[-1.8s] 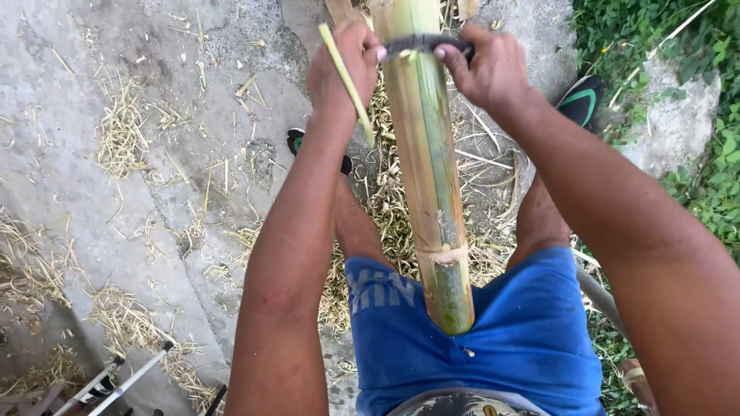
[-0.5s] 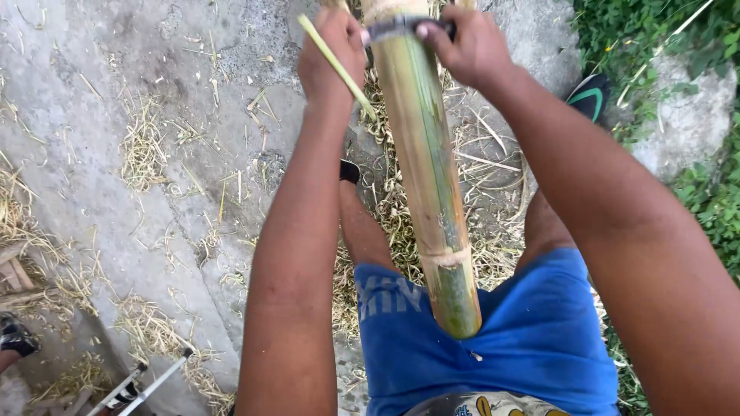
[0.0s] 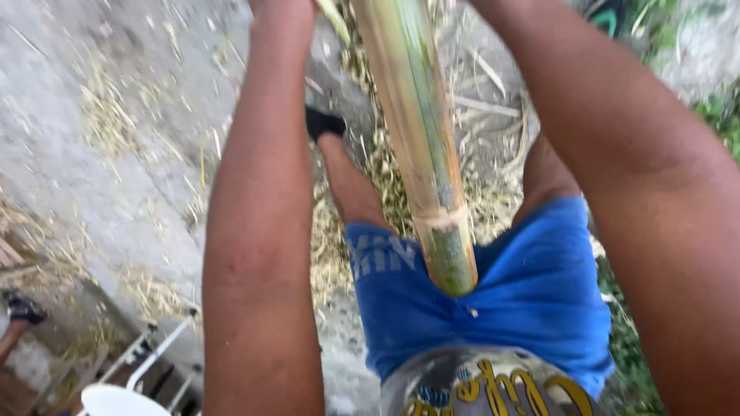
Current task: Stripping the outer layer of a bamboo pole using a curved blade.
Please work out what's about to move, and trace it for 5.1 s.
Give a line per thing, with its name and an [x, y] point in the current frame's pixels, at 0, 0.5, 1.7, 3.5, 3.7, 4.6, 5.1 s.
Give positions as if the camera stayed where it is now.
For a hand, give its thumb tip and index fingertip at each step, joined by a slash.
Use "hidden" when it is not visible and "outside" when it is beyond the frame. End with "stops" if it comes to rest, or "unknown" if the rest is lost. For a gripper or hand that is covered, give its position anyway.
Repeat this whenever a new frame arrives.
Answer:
curved sickle blade: [413, 66] [427, 129] hidden outside [424, 44] [444, 171] [425, 105]

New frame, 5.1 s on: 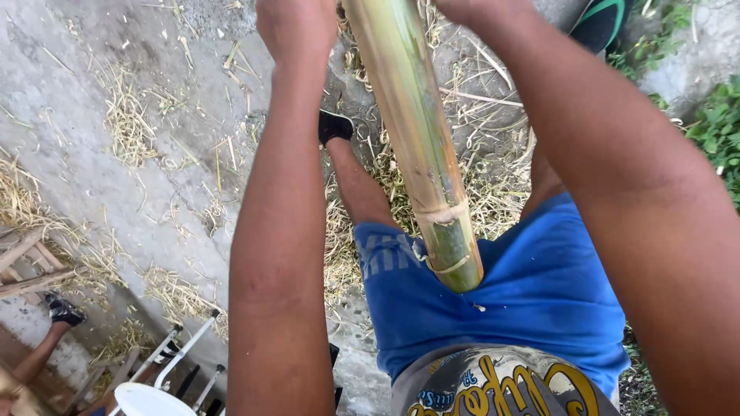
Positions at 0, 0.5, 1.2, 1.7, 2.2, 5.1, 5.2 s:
curved sickle blade: [411, 96] [389, 29] [425, 169] hidden hidden hidden hidden

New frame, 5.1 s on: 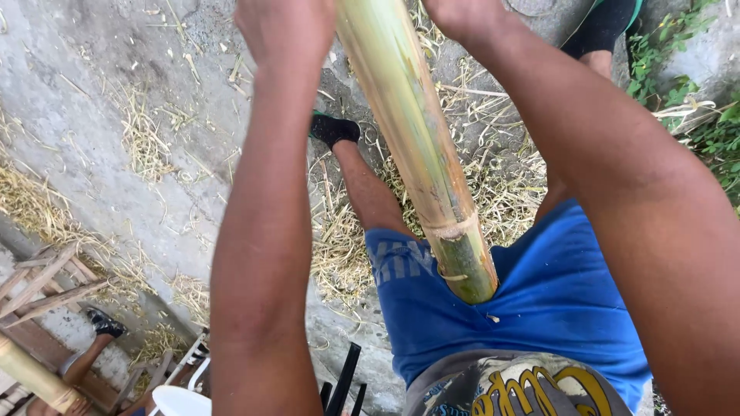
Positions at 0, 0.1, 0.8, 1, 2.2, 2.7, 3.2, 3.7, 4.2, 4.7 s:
curved sickle blade: hidden hidden [466, 280] [474, 335] [491, 275] [445, 150] outside [456, 209] outside [401, 120]
thick bamboo pole: [419, 139] [419, 139] [419, 139] [419, 139] [479, 142] [519, 117] stops

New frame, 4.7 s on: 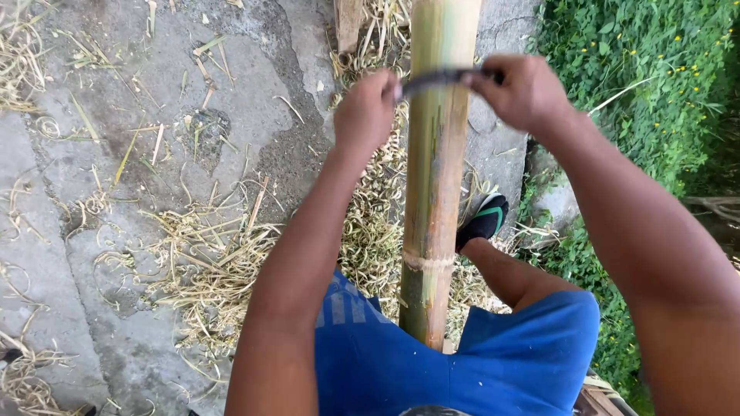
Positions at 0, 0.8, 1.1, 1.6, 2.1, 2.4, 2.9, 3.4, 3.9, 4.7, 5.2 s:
curved sickle blade: [445, 76] [443, 169] [435, 273] [449, 274] [497, 106] [452, 145] [449, 320] [443, 227] [432, 201] [441, 305] [443, 128]
left hand: [393, 87]/[392, 95] [391, 157]/[387, 161] [389, 264]/[387, 264] [402, 274]/[399, 274] [399, 86]/[386, 94] [405, 135]/[397, 131] [406, 301]/[402, 302] [397, 219]/[394, 229] [389, 190]/[382, 193] [399, 290]/[391, 295] [387, 115]/[379, 121]
right hand: [470, 79]/[483, 90] [460, 184]/[468, 199] [454, 291]/[468, 295] [470, 294]/[480, 288] [483, 118]/[489, 114] [474, 164]/[489, 173] [469, 333]/[481, 338] [468, 245]/[484, 247] [459, 224]/[473, 228] [465, 330]/[480, 322] [464, 136]/[476, 146]

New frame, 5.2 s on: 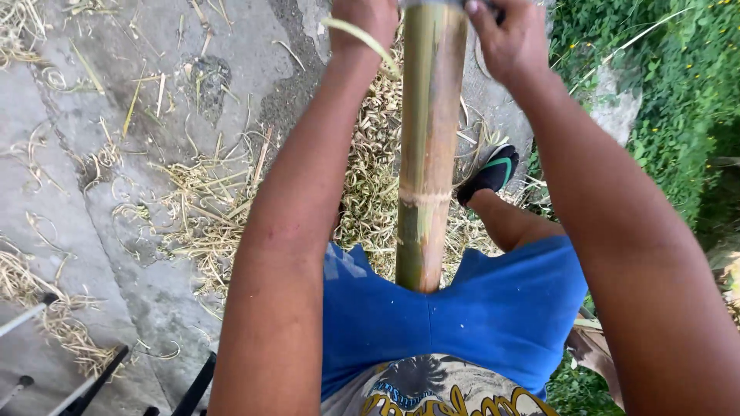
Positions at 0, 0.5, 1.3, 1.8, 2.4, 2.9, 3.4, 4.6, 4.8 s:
curved sickle blade: [451, 2] [468, 9] [428, 218] [435, 53] [441, 6] [425, 153] [473, 164] outside [441, 21]
left hand: outside/[386, 1] outside [387, 209]/[384, 215] [390, 49]/[386, 54] outside/[383, 2] [387, 151]/[384, 153] [270, 175]/[281, 171] unknown
right hand: [473, 5]/[485, 21] [467, 3]/[467, 7] [448, 218]/[457, 217] [455, 63]/[467, 75] [459, 17]/[463, 29] [443, 165]/[455, 175] [498, 199]/[485, 211] outside [458, 26]/[470, 38]

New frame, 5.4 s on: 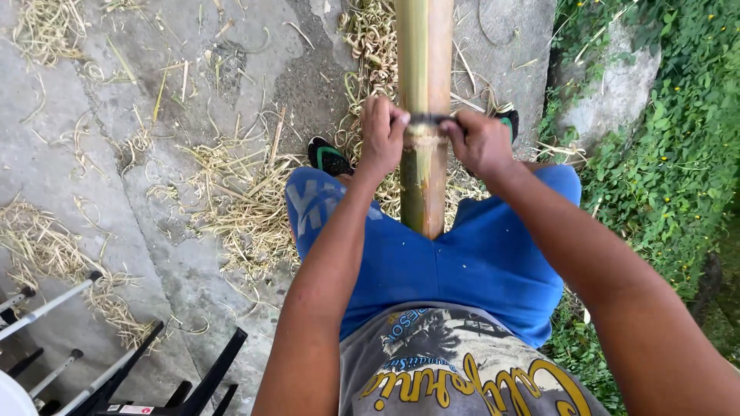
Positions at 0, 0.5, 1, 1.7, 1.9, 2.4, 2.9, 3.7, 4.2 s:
curved sickle blade: [430, 119] [437, 58] [431, 128] [437, 56] outside outside [430, 44] [423, 50] outside
left hand: [404, 115]/[394, 115] [410, 58]/[398, 58] [409, 121]/[398, 123] [410, 49]/[403, 43] outside outside [403, 36]/[394, 33] [396, 47]/[383, 48] outside
right hand: [443, 122]/[461, 132] [453, 64]/[469, 75] [445, 132]/[463, 142] [454, 59]/[463, 72] outside outside [443, 47]/[455, 61] [439, 52]/[447, 61] unknown

